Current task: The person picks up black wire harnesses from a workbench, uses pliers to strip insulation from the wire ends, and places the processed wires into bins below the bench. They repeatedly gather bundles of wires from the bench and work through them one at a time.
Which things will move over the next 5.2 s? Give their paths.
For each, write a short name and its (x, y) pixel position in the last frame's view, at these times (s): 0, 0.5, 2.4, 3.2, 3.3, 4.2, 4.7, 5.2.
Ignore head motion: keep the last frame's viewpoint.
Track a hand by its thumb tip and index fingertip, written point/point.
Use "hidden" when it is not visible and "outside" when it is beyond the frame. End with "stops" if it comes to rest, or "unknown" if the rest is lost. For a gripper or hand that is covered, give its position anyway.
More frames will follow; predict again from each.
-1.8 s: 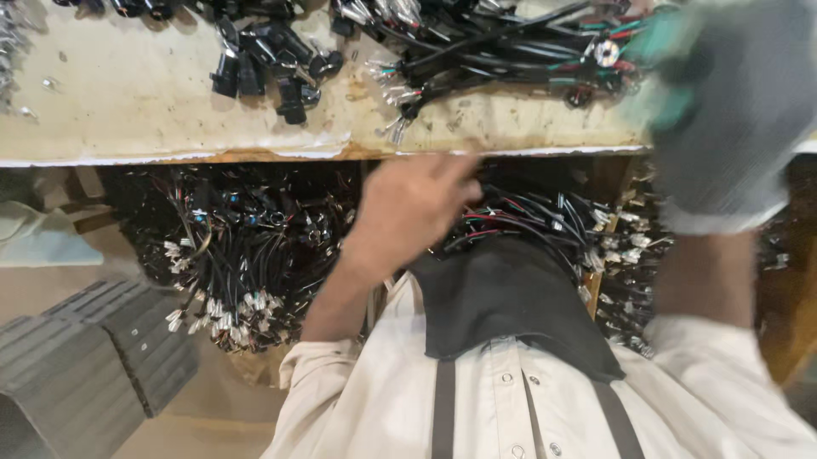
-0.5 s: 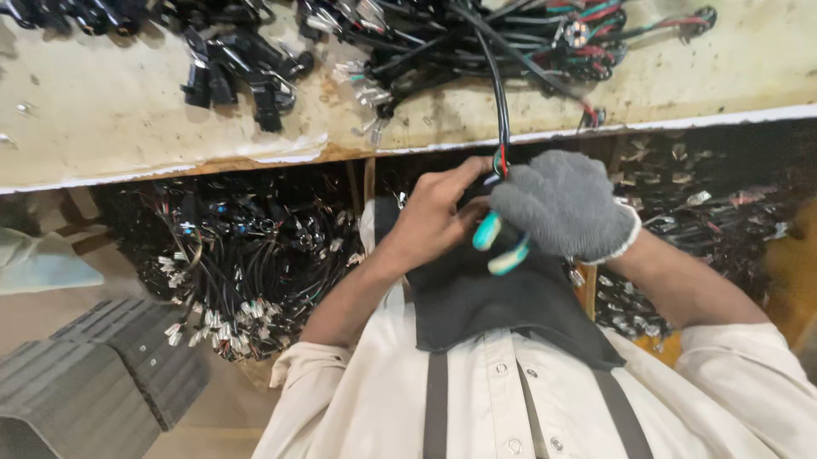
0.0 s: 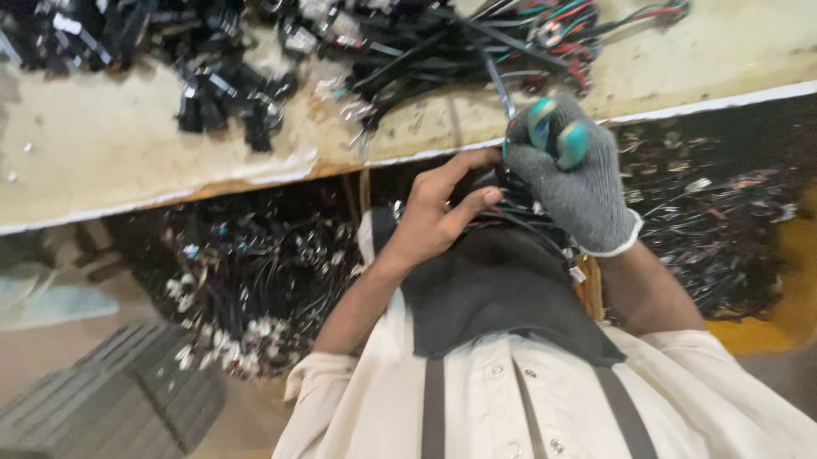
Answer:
teal-handled pliers: (554, 133) (571, 186) (593, 92) (551, 199) (517, 254) (648, 37) (521, 158) (531, 137)
black wire harness: hidden hidden (534, 3) (472, 87) (489, 93) (547, 226) hidden hidden
black wire harness: hidden hidden hidden hidden hidden hidden (440, 110) (457, 97)
right hand: (521, 155)/(531, 138) (534, 172)/(546, 174) (580, 89)/(610, 82) (497, 201)/(492, 187) (499, 217)/(502, 207) (590, 36)/(603, 19) (529, 147)/(511, 123) (523, 133)/(538, 114)

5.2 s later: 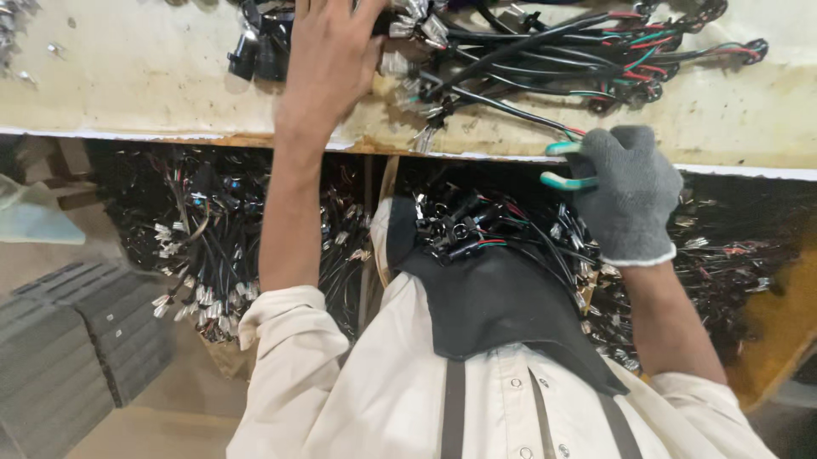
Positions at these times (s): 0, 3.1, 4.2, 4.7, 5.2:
teal-handled pliers: (569, 164) (567, 136) (713, 274) (616, 84) (721, 131)
black wire harness: hidden (489, 103) (450, 166) (547, 253) hidden
right hand: (562, 159)/(582, 145) (557, 143)/(586, 110) (569, 214)/(583, 207) (647, 84)/(634, 53) (665, 121)/(684, 102)

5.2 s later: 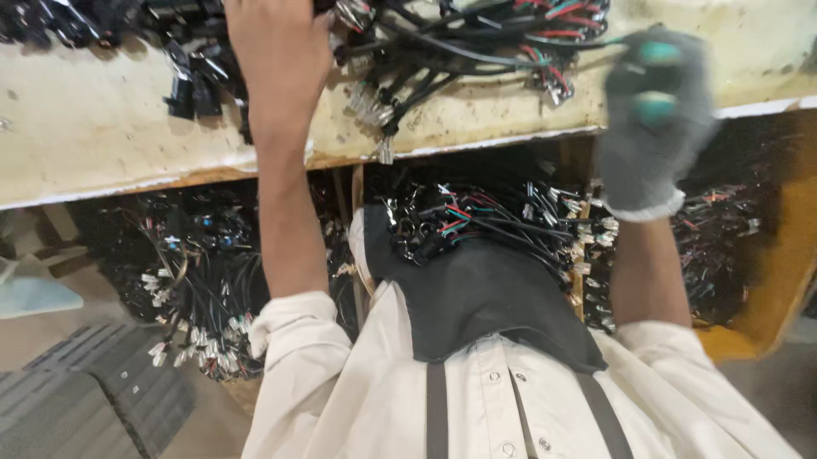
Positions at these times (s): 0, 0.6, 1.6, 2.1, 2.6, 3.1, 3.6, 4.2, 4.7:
teal-handled pliers: (655, 80) (606, 155) (646, 47) (644, 63) (621, 76) (508, 257) (677, 225) (549, 107) (562, 145)
black wire harness: (511, 41) (505, 62) (539, 282) hidden hidden hidden hidden hidden hidden
black wire harness: hidden hidden (543, 46) (502, 42) (492, 43) (421, 115) (434, 198) (510, 231) hidden
black wire harness: hidden hidden hidden hidden hidden hidden hidden (448, 77) (479, 56)
black key switch housing: hidden hidden hidden hidden (275, 10) (453, 205) (471, 233) hidden hidden
left hand: (327, 10)/outside (480, 200)/(494, 184) (427, 208)/(446, 171) unknown
right hand: (601, 81)/(612, 58) (535, 170)/(547, 158) (627, 72)/(648, 48) (632, 70)/(644, 41) (626, 69)/(639, 56) (502, 219)/(491, 197) (532, 205)/(540, 184) (566, 105)/(553, 75) (575, 130)/(583, 119)

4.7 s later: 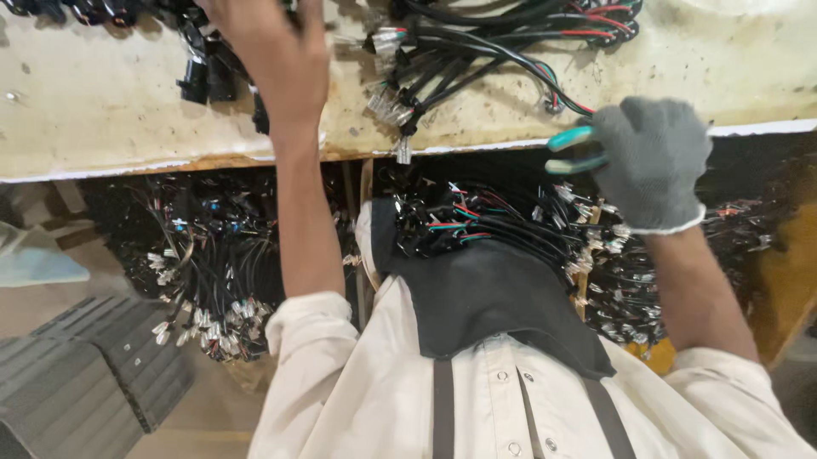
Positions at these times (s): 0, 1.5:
teal-handled pliers: (578, 150) (525, 244)
black wire harness: (500, 54) (436, 105)
right hand: (592, 136)/(602, 126) (515, 231)/(508, 195)

